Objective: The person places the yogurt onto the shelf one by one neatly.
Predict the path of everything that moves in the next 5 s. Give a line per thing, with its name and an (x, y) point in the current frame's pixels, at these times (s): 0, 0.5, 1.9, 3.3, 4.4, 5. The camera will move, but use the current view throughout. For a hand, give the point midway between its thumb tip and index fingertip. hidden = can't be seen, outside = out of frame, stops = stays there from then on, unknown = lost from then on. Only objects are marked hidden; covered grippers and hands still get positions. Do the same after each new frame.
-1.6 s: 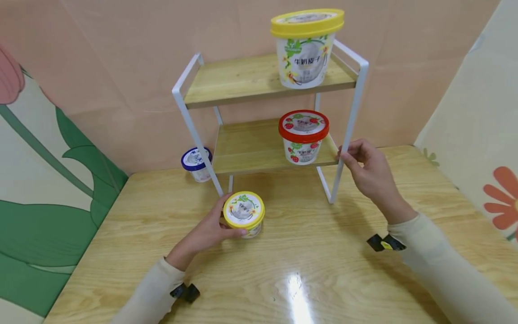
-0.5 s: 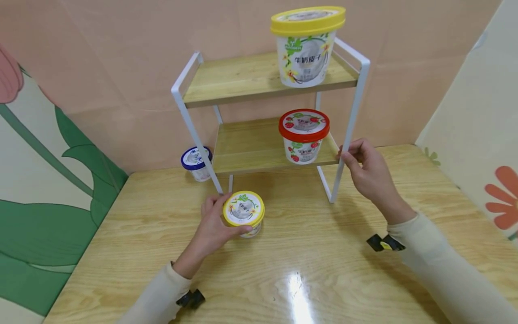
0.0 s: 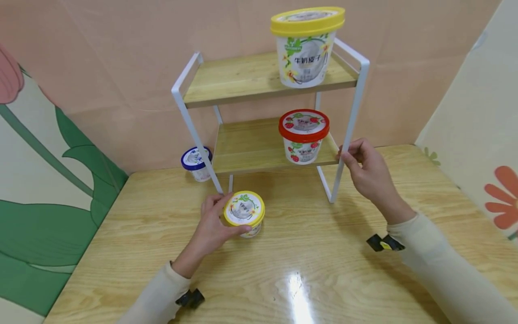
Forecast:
yogurt cup with yellow lid: (244, 213) (247, 212) (248, 215) (248, 214) (245, 211) (236, 203)
left hand: (251, 211) (250, 209) (249, 210) (250, 212) (247, 209) (236, 197)

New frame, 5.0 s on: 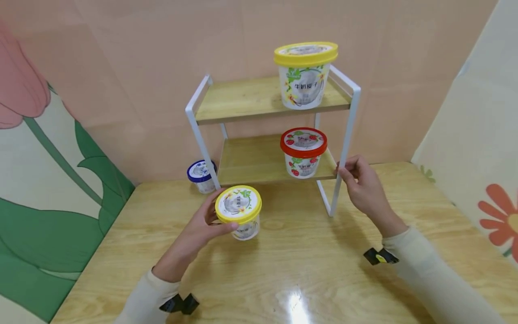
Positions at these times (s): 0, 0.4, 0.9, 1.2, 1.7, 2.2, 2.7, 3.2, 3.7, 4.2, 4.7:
yogurt cup with yellow lid: (240, 212) (241, 192) (240, 175) (239, 165) (234, 136) (230, 108) (234, 95) (235, 90) (238, 88) stops
left hand: (240, 205) (239, 188) (235, 168) (233, 155) (224, 125) (218, 97) (224, 84) (230, 76) (231, 68) stops

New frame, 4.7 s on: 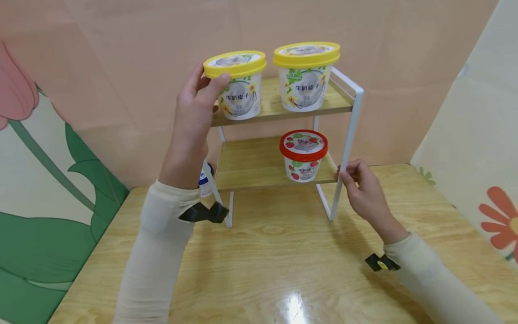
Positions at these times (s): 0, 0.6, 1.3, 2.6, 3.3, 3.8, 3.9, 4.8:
left hand: (229, 65) (226, 63) (218, 124) (221, 184) (209, 186) (200, 175) (201, 174) (203, 177)

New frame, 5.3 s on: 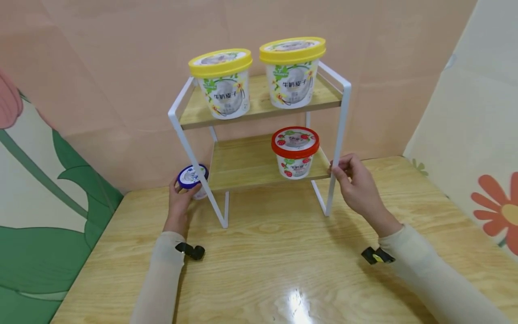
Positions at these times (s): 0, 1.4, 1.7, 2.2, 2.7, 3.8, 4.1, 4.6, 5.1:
yogurt cup with blue lid: (194, 181) (191, 204) (195, 210) (196, 219) stops
left hand: (198, 181) (190, 204) (195, 210) (196, 220) (196, 221) stops

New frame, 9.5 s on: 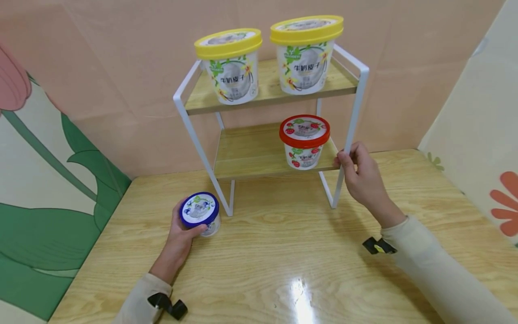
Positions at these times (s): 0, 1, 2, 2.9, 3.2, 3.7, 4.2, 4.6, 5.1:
yogurt cup with blue lid: (201, 214) (202, 214) (206, 219) (217, 223) (224, 223) (237, 222) (251, 220) stops
left hand: (206, 212) (205, 213) (210, 218) (219, 221) (226, 221) (239, 220) (253, 217) (252, 214) (255, 217)

